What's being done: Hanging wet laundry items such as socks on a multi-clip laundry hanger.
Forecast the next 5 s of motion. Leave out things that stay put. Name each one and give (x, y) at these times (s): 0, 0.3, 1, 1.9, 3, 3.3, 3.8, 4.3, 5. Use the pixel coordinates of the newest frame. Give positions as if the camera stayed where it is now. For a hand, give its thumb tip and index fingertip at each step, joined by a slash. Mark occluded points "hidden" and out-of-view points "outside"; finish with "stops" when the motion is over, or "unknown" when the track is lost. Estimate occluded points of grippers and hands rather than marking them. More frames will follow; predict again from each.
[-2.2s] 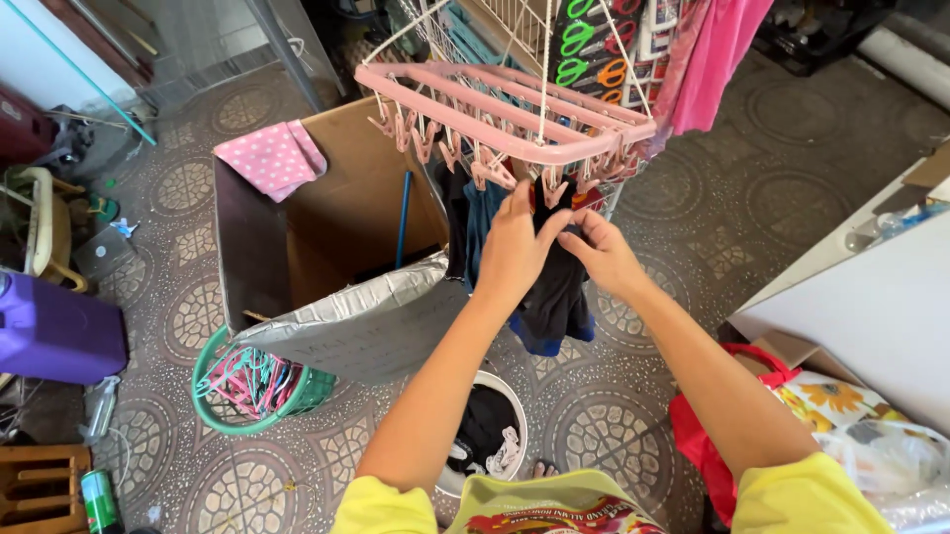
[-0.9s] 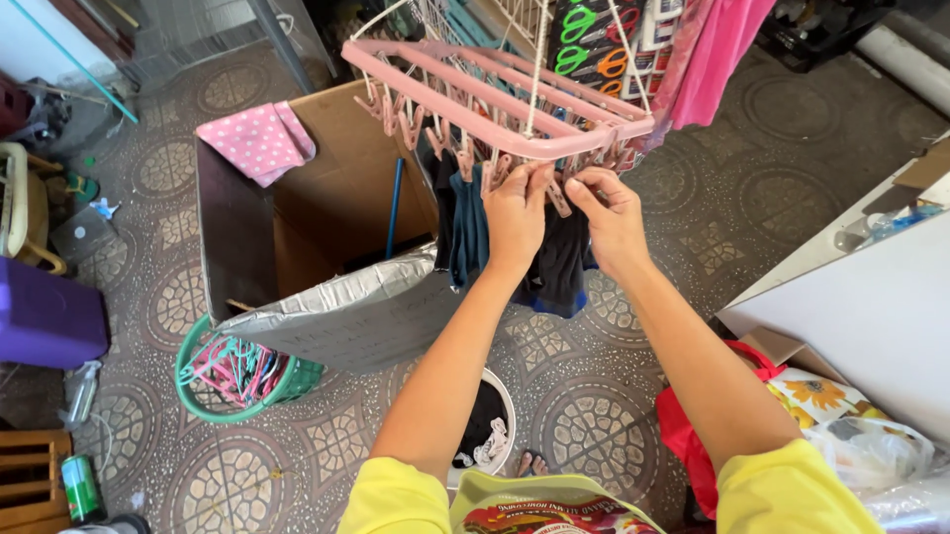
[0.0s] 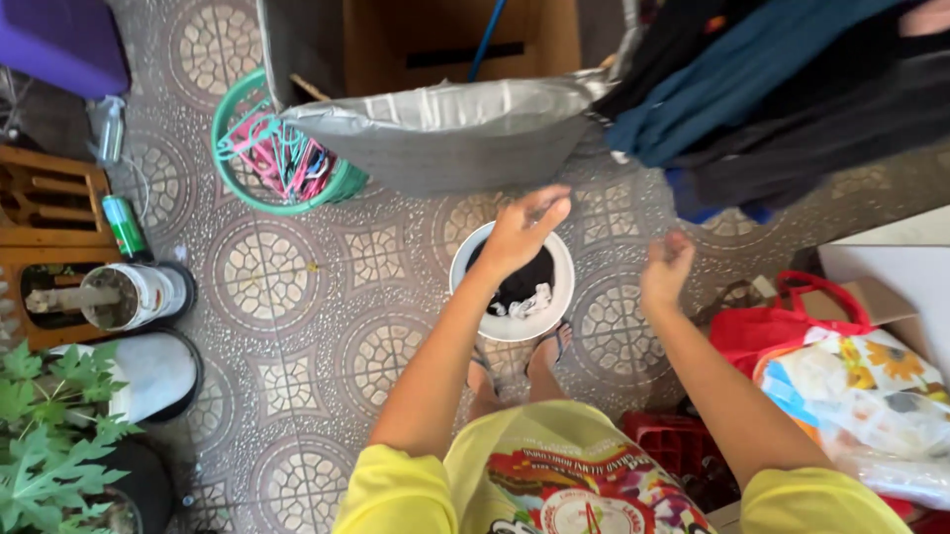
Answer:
black underwear with stitched trim: hidden hidden hidden (493, 311) (498, 251) (499, 261) (567, 272) (650, 274) (751, 301)
white plastic bucket: (512, 282) (512, 282) (522, 298) (493, 316) stops
left hand: (565, 208)/(566, 191) (488, 266)/(485, 257) (466, 320)/(469, 304) (508, 302)/(514, 292) (444, 227)/(460, 225) (407, 159)/(422, 219) (492, 262)/(510, 281) (709, 307)/(711, 267) (831, 248)/(803, 238)
right hand: (658, 240)/(671, 234) (530, 304)/(539, 290) (483, 310)/(491, 304) (481, 321)/(496, 291) (551, 294)/(543, 283) (613, 291)/(605, 275) (632, 315)/(654, 267) (660, 361)/(766, 269) (779, 338)/(752, 327)

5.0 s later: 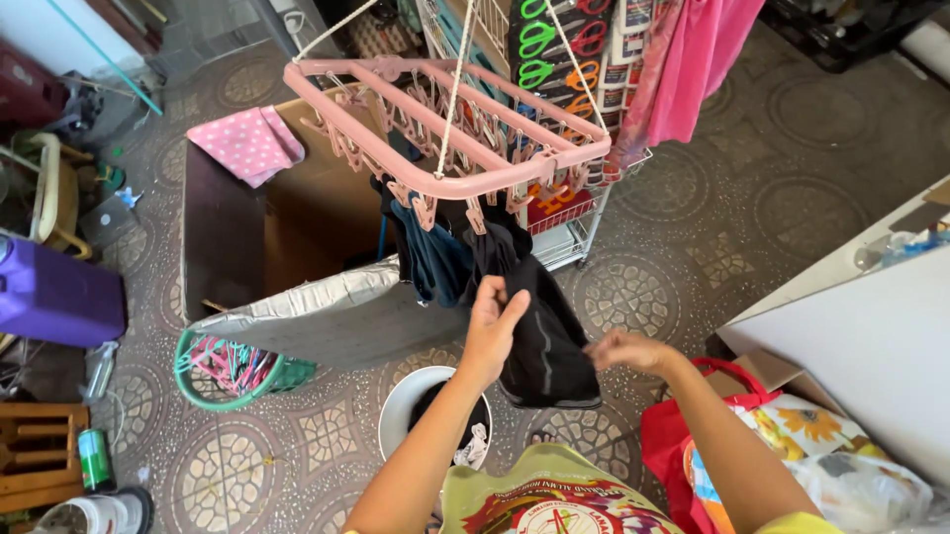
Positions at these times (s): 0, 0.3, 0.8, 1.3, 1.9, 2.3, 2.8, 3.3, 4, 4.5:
pink multi-clip hanger: (448, 123) (448, 123) (448, 123) (436, 129) (435, 125) (443, 128) (535, 135) hidden hidden hidden
black underwear with stitched trim: (543, 341) (544, 301) (545, 283) (568, 266) (563, 257) (553, 258) (563, 220) hidden hidden hidden
white plastic bucket: (433, 423) (433, 423) (433, 423) (433, 423) (433, 423) (433, 423) (433, 423) (433, 423) (468, 423) (451, 430)
left hand: (523, 294)/(511, 293) (554, 289)/(543, 285) (542, 249)/(524, 247) (547, 184)/(523, 158) (532, 192)/(526, 180) (542, 196)/(533, 180) (523, 328)/(526, 307) (410, 395)/(398, 375) (437, 465)/(428, 451) (424, 471)/(422, 457)
right hand: (595, 364)/(582, 363) (579, 273)/(571, 254) (570, 229)/(572, 222) (560, 214)/(558, 208) (558, 218)/(556, 211) (558, 209)/(555, 199) (601, 258)/(591, 256) (495, 363)/(498, 351) (462, 422)/(453, 406) (473, 422)/(470, 418)

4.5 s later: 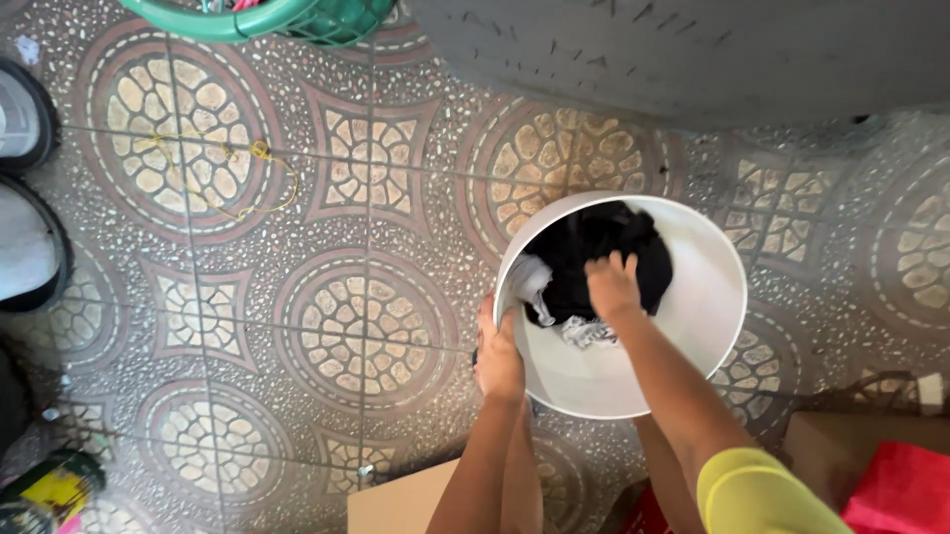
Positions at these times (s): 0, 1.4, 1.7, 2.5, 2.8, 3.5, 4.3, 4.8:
white plastic bucket: (620, 306) (620, 306) (618, 305) (577, 272) stops
lavender underwear: hidden (614, 252) (609, 258) (733, 331) (732, 373) (853, 519) hidden hidden
navy patterned underwear: hidden hidden hidden (650, 277) (638, 362) (552, 300) (621, 279) (597, 273)
left hand: (511, 328)/(515, 304) (513, 341)/(513, 317) (511, 340)/(512, 316) (579, 357)/(547, 289) (669, 403)/(610, 396) outside/(530, 413) (890, 378)/(931, 136) unknown
right hand: (595, 276)/(590, 267) (611, 299)/(627, 268) (609, 276)/(621, 265) (736, 367)/(745, 371) (821, 390)/(843, 377) (948, 390)/(885, 349) unknown

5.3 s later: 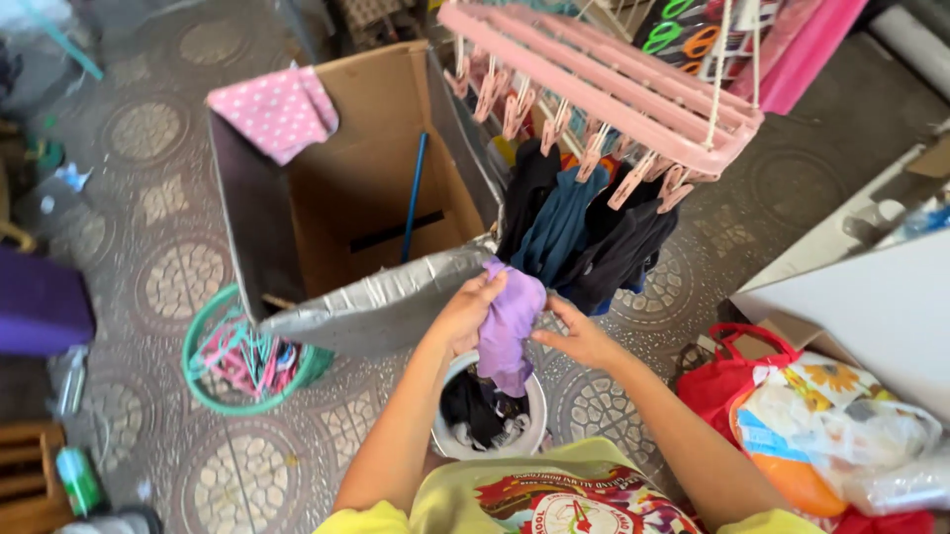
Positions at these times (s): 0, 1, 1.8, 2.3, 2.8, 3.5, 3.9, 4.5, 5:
pink multi-clip hanger: (601, 86) (601, 86) (601, 86) (601, 86) (620, 72) (642, 63) (682, 83) (635, 97) (635, 97)
lavender underwear: (509, 326) (517, 285) (479, 249) (515, 227) (536, 227) (589, 234) (594, 231) (567, 187) (567, 187)
left hand: (503, 273)/(515, 275) (483, 228)/(494, 216) (461, 182)/(454, 168) (517, 131)/(521, 120) (569, 120)/(583, 82) (590, 148)/(617, 91) (600, 181)/(626, 139) (578, 244)/(589, 237) (519, 372)/(527, 358)
right hand: (534, 333)/(528, 311) (513, 269)/(521, 213) (488, 197)/(496, 191) (546, 147)/(547, 140) (576, 146)/(577, 142) (617, 156)/(617, 152) (634, 162)/(651, 137) (620, 304)/(635, 297) (569, 421)/(571, 420)

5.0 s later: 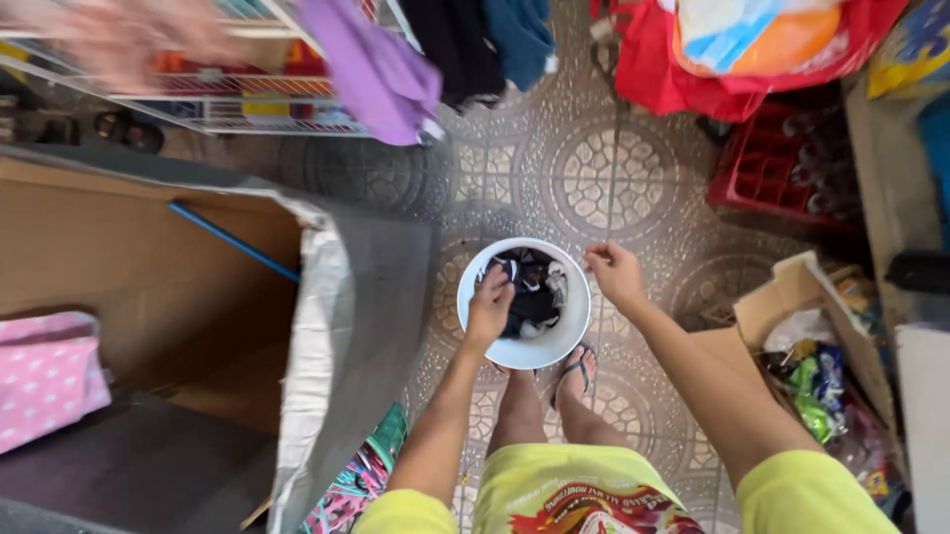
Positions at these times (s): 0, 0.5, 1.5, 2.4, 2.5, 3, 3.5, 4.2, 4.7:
navy patterned underwear: (517, 273) (517, 273) (497, 295) stops
plain dark gray underwear: hidden hidden (521, 270) (514, 313) (512, 312) (510, 321) (554, 320) (562, 340) (571, 387)
left hand: (513, 280)/(502, 261) (515, 299)/(507, 277) (494, 321)/(499, 313) (499, 311)/(502, 318) (492, 306)/(498, 309) (498, 289)/(491, 295) (524, 253)/(521, 247) (537, 363)/(532, 327) (432, 376)/(463, 363)
right hand: (589, 254)/(588, 250) (530, 297)/(542, 277) (535, 271)/(551, 262) (496, 360)/(506, 361) (502, 355)/(508, 359) (530, 328)/(532, 320) (572, 370)/(580, 364) (619, 369)/(592, 354) (629, 359)/(601, 329)

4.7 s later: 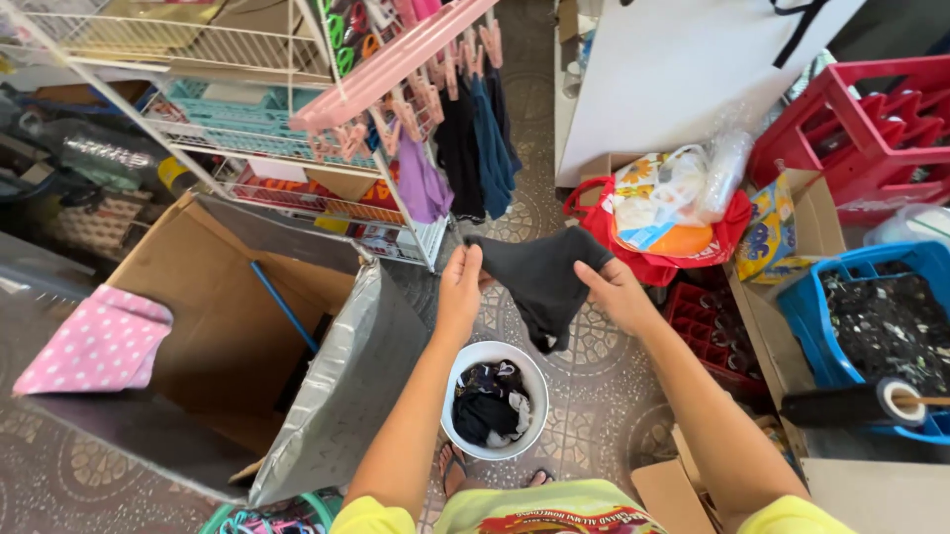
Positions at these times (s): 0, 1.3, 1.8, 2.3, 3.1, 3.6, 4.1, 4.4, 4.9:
pink multi-clip hanger: (395, 71) (395, 71) (395, 71) (395, 71) (395, 71) (429, 80) (425, 59) stops
plain dark gray underwear: (545, 282) (454, 272) (445, 209) (440, 208) (467, 203) (479, 179) (487, 161) (481, 163) (474, 154)
left hand: (474, 249)/(489, 256) (458, 227)/(476, 233) (427, 195)/(429, 207) (420, 169)/(421, 177) (469, 122)/(456, 93) (462, 96)/(441, 76) (456, 87)/(435, 71) (449, 87)/(425, 69) (427, 117)/(405, 96)
right hand: (577, 268)/(565, 260) (506, 195)/(508, 247) (471, 200)/(471, 194) (445, 180)/(458, 171) (457, 160)/(451, 145) (476, 137)/(470, 130) (481, 119)/(475, 118) (483, 122)/(477, 120) (467, 114)/(461, 109)

